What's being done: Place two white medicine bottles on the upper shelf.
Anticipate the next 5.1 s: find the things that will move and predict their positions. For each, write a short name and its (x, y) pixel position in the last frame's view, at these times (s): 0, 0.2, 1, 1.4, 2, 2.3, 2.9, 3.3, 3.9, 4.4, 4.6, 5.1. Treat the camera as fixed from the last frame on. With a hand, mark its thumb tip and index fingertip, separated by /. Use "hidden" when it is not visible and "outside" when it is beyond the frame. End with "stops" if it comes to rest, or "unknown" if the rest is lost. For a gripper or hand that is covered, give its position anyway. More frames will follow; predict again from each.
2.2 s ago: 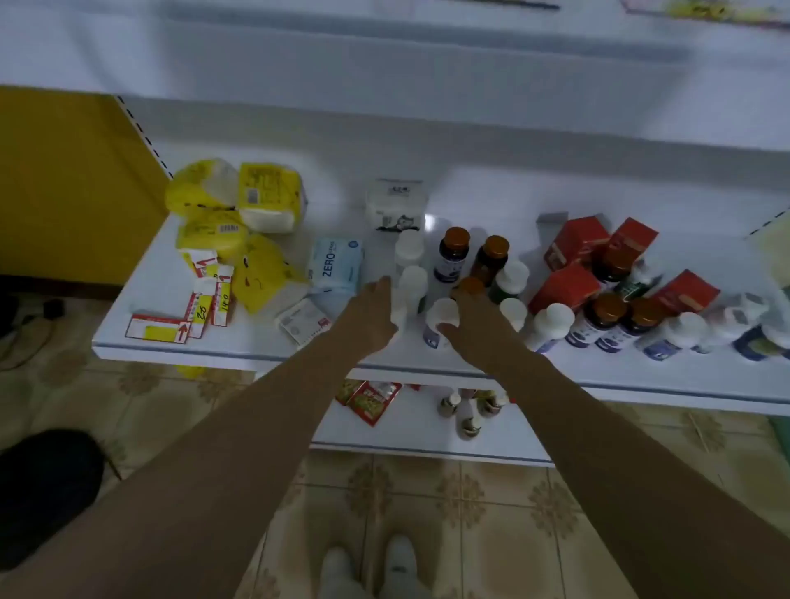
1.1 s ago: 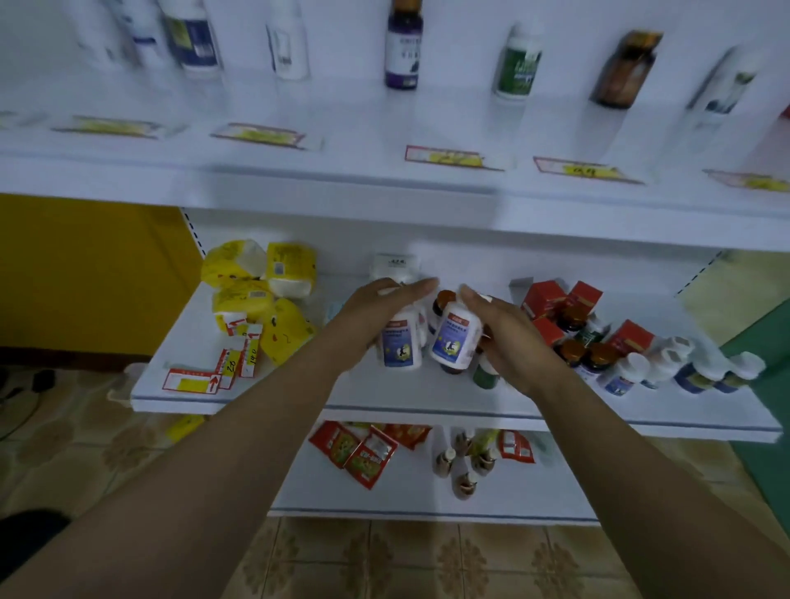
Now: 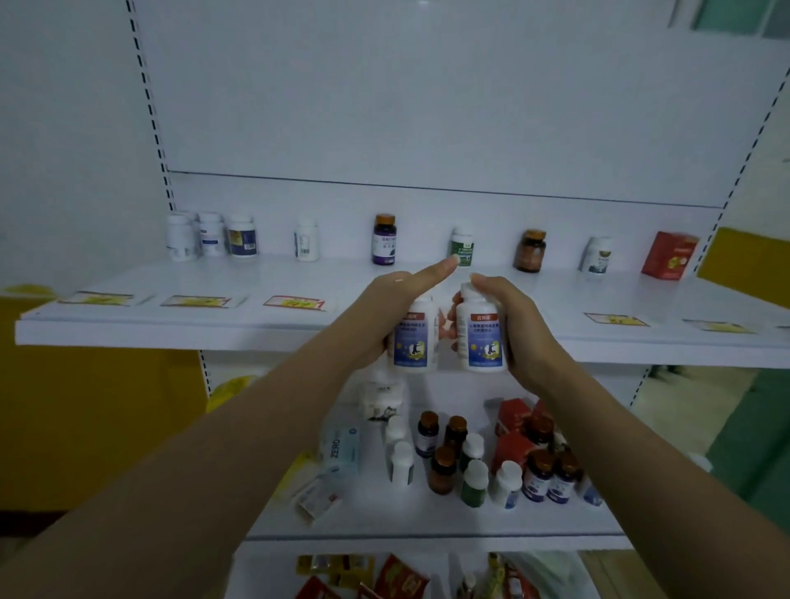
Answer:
white medicine bottle with blue label: (413, 336) (395, 313) (278, 259) (280, 238) (288, 244) (296, 244) (296, 244) (290, 244) (301, 244) stops
white medicine bottle with blue label: (480, 331) (461, 311) (326, 253) (327, 226) (327, 240) (324, 238) (322, 242) (322, 242) (326, 242) (330, 242) stops
left hand: (464, 263)/(445, 294) (441, 242)/(427, 275) (302, 204)/(311, 226) (295, 244)/(298, 230) (300, 245)/(293, 227) (306, 248)/(297, 224) (299, 261)/(302, 244) (291, 264)/(296, 249) (302, 264)/(308, 250) (304, 263)/(314, 251) (303, 263)/(313, 251) (298, 262)/(296, 253)
right hand: (470, 278)/(453, 296) (450, 259)/(434, 275) (320, 213)/(310, 230) (313, 207)/(315, 210) (317, 231)/(328, 227) (317, 230)/(335, 222) (294, 212)/(313, 214) (303, 215)/(303, 216) (312, 213)/(321, 204) (325, 229)/(329, 212) (326, 233)/(330, 213) (332, 253)/(345, 236)

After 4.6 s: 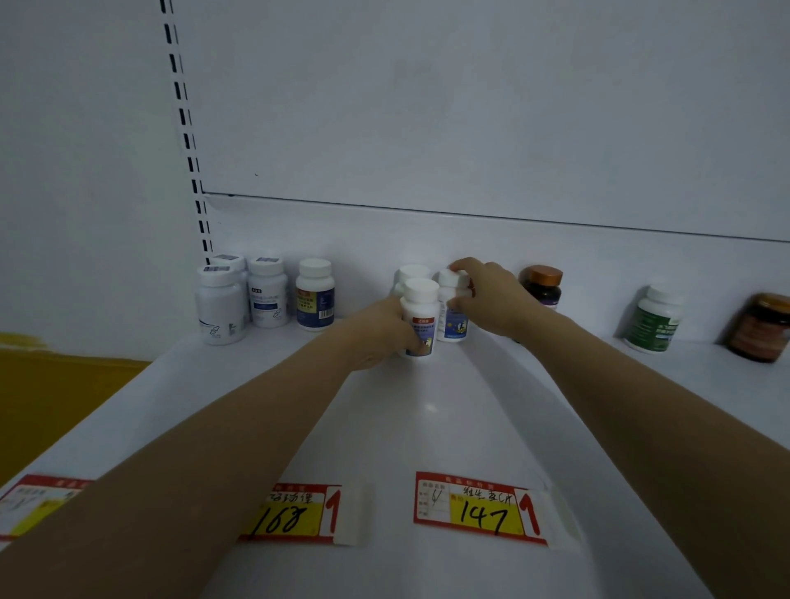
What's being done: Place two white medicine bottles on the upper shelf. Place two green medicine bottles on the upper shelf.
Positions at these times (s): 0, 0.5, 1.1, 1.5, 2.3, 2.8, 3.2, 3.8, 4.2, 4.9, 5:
left hand: (423, 358)/(431, 329) (424, 364)/(409, 337) (680, 550)/(591, 471) outside outside outside outside outside unknown
right hand: (452, 301)/(452, 263) (486, 351)/(496, 314) outside/(775, 480) outside outside outside outside outside unknown

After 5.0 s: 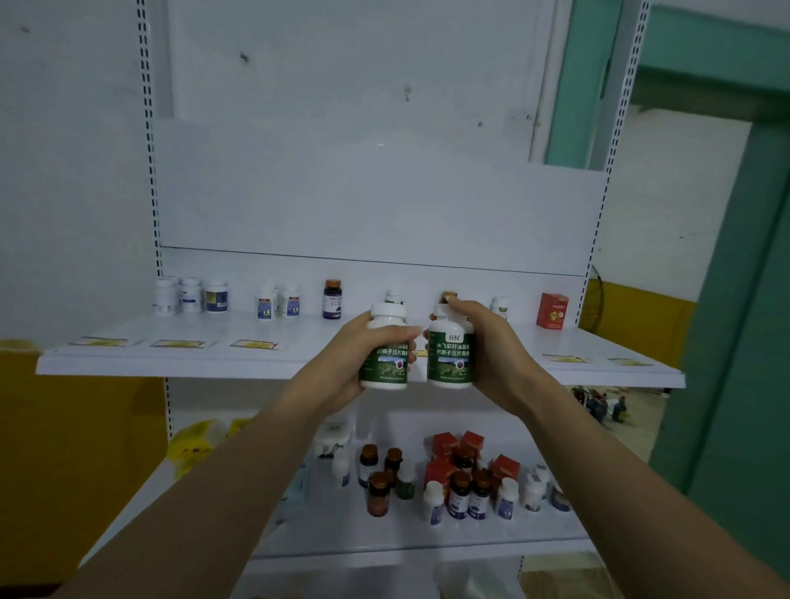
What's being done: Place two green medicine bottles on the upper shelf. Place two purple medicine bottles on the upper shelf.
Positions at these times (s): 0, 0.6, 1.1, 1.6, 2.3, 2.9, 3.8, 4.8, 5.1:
green medicine bottle with white cap: (385, 348) (405, 302) (415, 303) (396, 311) (399, 309) stops
green medicine bottle with white cap: (451, 347) (459, 302) (443, 301) (420, 314) (413, 305) stops
left hand: (419, 336)/(414, 328) (428, 304)/(423, 286) (432, 306)/(417, 291) (411, 316)/(397, 307) (407, 315)/(398, 308) (407, 315)/(397, 309) (405, 329)/(390, 317) (468, 471)/(467, 470) (464, 482)/(461, 482)
right hand: (446, 301)/(429, 315) (446, 286)/(437, 287) (434, 291)/(436, 290) (416, 312)/(420, 305) (410, 303)/(419, 296) (405, 311)/(415, 305) (432, 328)/(432, 312) (516, 474)/(509, 471) (508, 475)/(499, 468)

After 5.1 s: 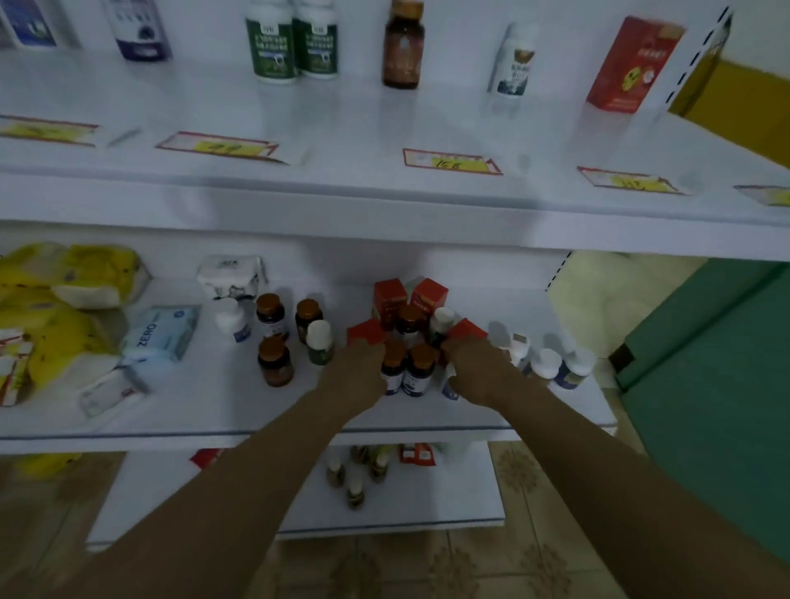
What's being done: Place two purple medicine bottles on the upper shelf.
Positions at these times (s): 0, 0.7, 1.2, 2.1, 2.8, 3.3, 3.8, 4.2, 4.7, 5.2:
purple medicine bottle with orange cap: (393, 368) (389, 367) (386, 366) (18, 120) outside outside (77, 14) (108, 16) (133, 28) (125, 16)
purple medicine bottle with orange cap: (420, 369) (418, 375) (431, 383) (334, 95) outside outside (157, 34) (182, 29) (195, 27) (187, 16)
left hand: (379, 376)/(376, 374) (394, 354)/(399, 338) (403, 333)/(391, 326) unknown
right hand: (453, 369)/(444, 354) (422, 362)/(423, 351) (421, 357)/(420, 346) outside unknown

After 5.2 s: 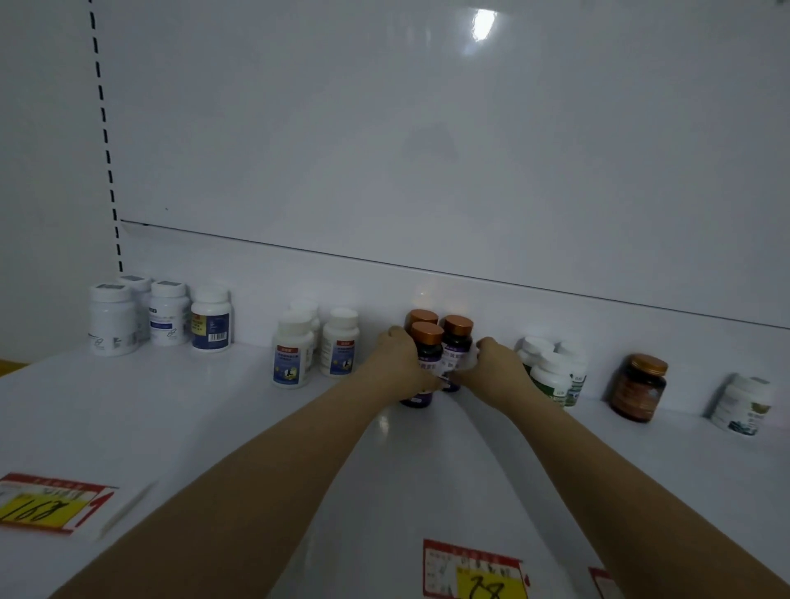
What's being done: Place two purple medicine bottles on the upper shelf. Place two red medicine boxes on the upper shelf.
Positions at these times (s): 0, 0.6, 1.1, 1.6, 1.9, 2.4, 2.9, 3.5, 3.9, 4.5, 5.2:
left hand: (442, 386)/(408, 343) outside/(545, 509) outside outside outside outside outside unknown
right hand: (448, 372)/(472, 355) outside/(626, 529) outside outside outside outside outside unknown

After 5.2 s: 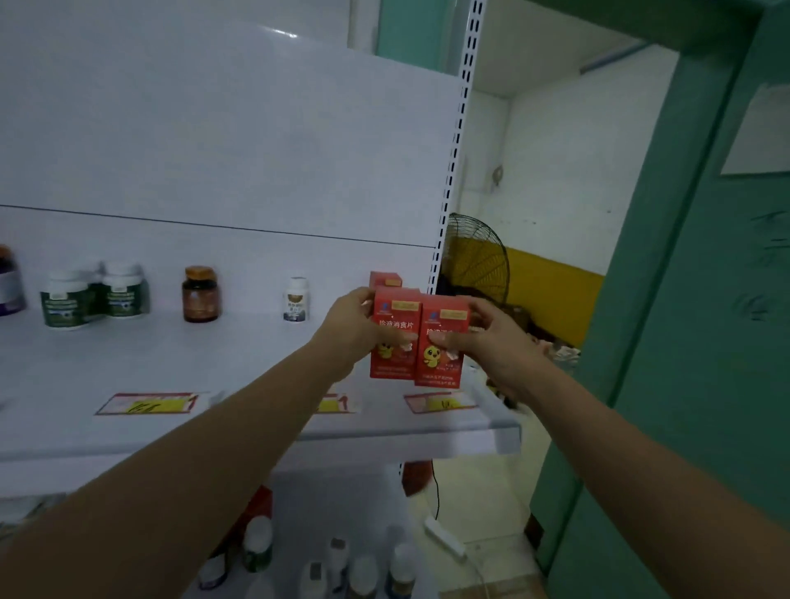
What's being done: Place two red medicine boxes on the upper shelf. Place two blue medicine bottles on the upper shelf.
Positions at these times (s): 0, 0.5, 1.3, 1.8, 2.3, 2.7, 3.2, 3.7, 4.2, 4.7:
red medicine box: (395, 333) (392, 319) (389, 315) (387, 312) stops
red medicine box: (442, 342) (425, 324) (414, 304) (411, 302) (417, 300) stops
blue medicine bottle with white cap: (362, 578) (362, 578) (362, 578) (362, 578) (362, 578) (362, 578) (362, 578) (362, 578) (372, 577) (329, 590)
blue medicine bottle with white cap: (401, 571) (401, 571) (401, 571) (401, 571) (401, 571) (401, 571) (401, 571) (401, 571) (397, 572) (369, 587)
left hand: (417, 335)/(398, 299) (417, 318)/(397, 289) (407, 312)/(391, 289) (396, 321)/(383, 316) (369, 343)/(344, 328) (359, 437)/(340, 394) outside/(360, 561) (362, 590)/(360, 563) (374, 581)/(369, 551) (358, 545)/(341, 546)
right hand: (430, 334)/(443, 301) (420, 318)/(430, 295) (407, 298)/(417, 284) (417, 311)/(427, 306) (407, 337)/(411, 327) (400, 428)/(412, 387) outside/(406, 553) (415, 587)/(417, 542) (399, 575)/(400, 548) (359, 556)/(363, 545)

